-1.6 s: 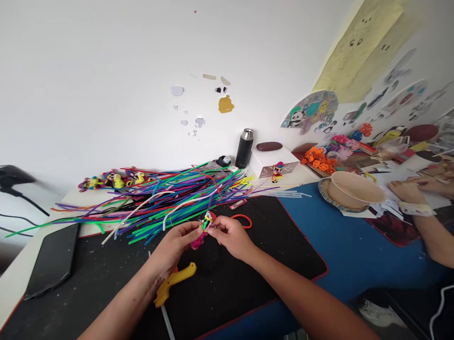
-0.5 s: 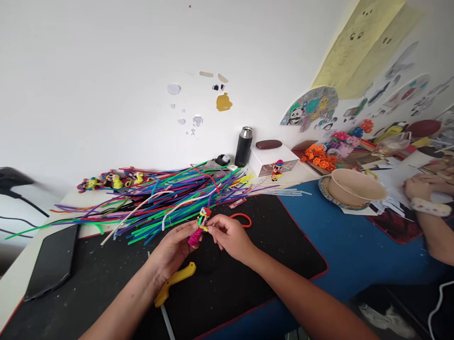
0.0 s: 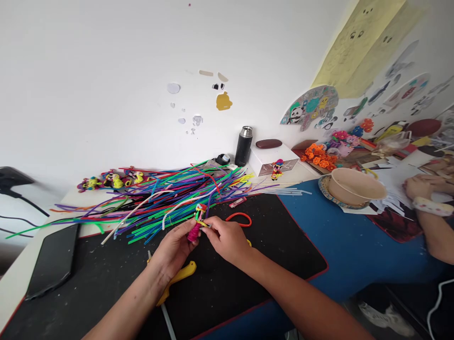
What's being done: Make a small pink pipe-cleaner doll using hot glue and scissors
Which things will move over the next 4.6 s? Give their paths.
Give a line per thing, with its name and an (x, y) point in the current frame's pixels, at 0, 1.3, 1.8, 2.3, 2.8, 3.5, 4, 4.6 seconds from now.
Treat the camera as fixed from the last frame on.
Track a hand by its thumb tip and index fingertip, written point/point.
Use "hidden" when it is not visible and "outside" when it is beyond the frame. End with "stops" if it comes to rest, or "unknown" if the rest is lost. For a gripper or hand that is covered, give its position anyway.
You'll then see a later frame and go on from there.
small pink pipe-cleaner doll: (197, 224) (201, 230) (202, 225) (204, 220) stops
left hand: (197, 221)/(197, 222) (201, 222)/(198, 223) (197, 221)/(199, 218) (205, 226)/(201, 216) (209, 230)/(203, 217) (206, 225)/(203, 220) (208, 227)/(207, 223) (206, 223)/(206, 224)
right hand: (204, 229)/(202, 225) (207, 227)/(207, 234) (208, 226)/(206, 228) (209, 225)/(206, 227) stops

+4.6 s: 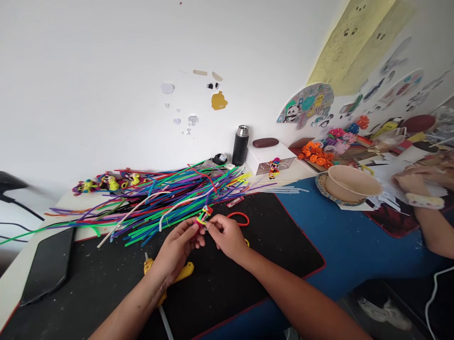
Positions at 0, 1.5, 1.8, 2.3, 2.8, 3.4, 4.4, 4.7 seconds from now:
right hand: (206, 223)/(207, 230) (208, 227)/(203, 228) (207, 228)/(203, 228) (209, 229)/(205, 233) (209, 229)/(207, 236) (206, 225)/(210, 231) (206, 227)/(208, 227) (206, 233)/(204, 224)

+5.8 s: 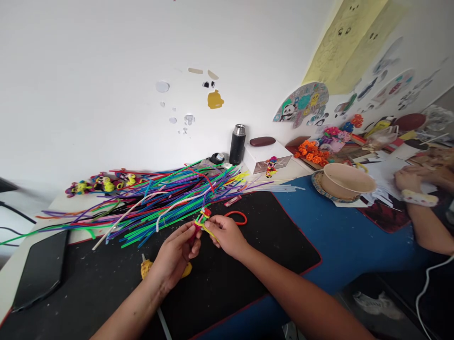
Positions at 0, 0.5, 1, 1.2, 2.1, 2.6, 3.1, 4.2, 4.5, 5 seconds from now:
small pink pipe-cleaner doll: (201, 222) (200, 222) (195, 220) (196, 219) (196, 221) (200, 221) (197, 226) (158, 198) (165, 200) (185, 207)
left hand: (201, 226)/(200, 227) (195, 227)/(199, 224) (194, 221)/(194, 228) (195, 221)/(194, 226) (195, 224)/(193, 229) (198, 224)/(197, 224) (193, 230)/(197, 222) (166, 208)/(159, 207) (173, 209)/(164, 205) (191, 213)/(183, 211)
right hand: (203, 222)/(205, 229) (202, 225)/(205, 232) (204, 222)/(205, 225) (199, 233)/(202, 221) (200, 230)/(196, 231) (199, 224)/(199, 231) (200, 231)/(202, 237) (193, 214)/(191, 222) (183, 203)/(183, 211) (193, 204)/(193, 210)

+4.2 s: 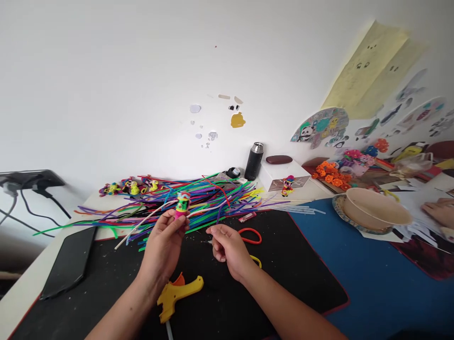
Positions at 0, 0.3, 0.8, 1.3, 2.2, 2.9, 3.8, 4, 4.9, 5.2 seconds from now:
small pink pipe-cleaner doll: (182, 206) (186, 208) (203, 217) (204, 217) (204, 218) (205, 218) (203, 225) stops
left hand: (188, 216)/(180, 215) (194, 218)/(184, 213) (209, 224)/(200, 221) (211, 225)/(202, 225) (213, 227)/(201, 228) (213, 226)/(202, 227) (204, 223)/(199, 227) (204, 222)/(201, 226) (208, 225)/(203, 225) (207, 225)/(202, 224)
right hand: (211, 225)/(206, 234) (202, 214)/(201, 222) (211, 215)/(209, 222) (207, 220)/(206, 225) stops

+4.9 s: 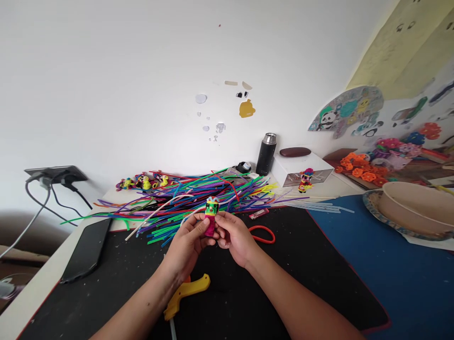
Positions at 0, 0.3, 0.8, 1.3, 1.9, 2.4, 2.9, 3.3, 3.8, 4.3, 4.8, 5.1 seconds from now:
left hand: (213, 219)/(209, 219) (212, 219)/(208, 219) (214, 220)/(208, 222) (214, 220)/(208, 222) (210, 215)/(207, 219) (209, 215)/(207, 219) (208, 217)/(205, 223) (207, 218)/(203, 226) (210, 222)/(209, 222) stops
right hand: (214, 216)/(215, 223) (214, 216)/(214, 222) (213, 217)/(214, 221) (214, 216)/(214, 221) (210, 219)/(211, 220) (204, 225)/(207, 223) (202, 227)/(207, 225) (202, 228)/(207, 225) (205, 224)/(208, 224) (203, 226)/(209, 224) (204, 225)/(210, 226) (207, 222)/(210, 226)

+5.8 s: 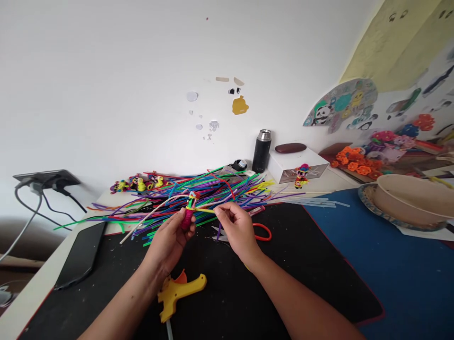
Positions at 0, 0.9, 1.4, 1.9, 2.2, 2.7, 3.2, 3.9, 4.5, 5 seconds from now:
small pink pipe-cleaner doll: (189, 212) (203, 219) (205, 217) (206, 216) (206, 216) (199, 215) (199, 215) (183, 202) (185, 203) (187, 205)
left hand: (189, 208)/(191, 213) (204, 216)/(205, 222) (209, 221)/(207, 221) (209, 222)/(208, 220) (209, 222)/(208, 221) (204, 217)/(202, 215) (202, 217)/(201, 218) (185, 204)/(183, 204) (188, 205)/(185, 204) (187, 206)/(190, 207)
right hand: (215, 207)/(215, 213) (211, 219)/(208, 221) (212, 219)/(209, 220) (212, 219)/(208, 221) (211, 219)/(207, 221) (210, 214)/(208, 221) (211, 213)/(210, 219) (217, 207)/(216, 215) (252, 255)/(242, 238) (254, 259)/(246, 247)

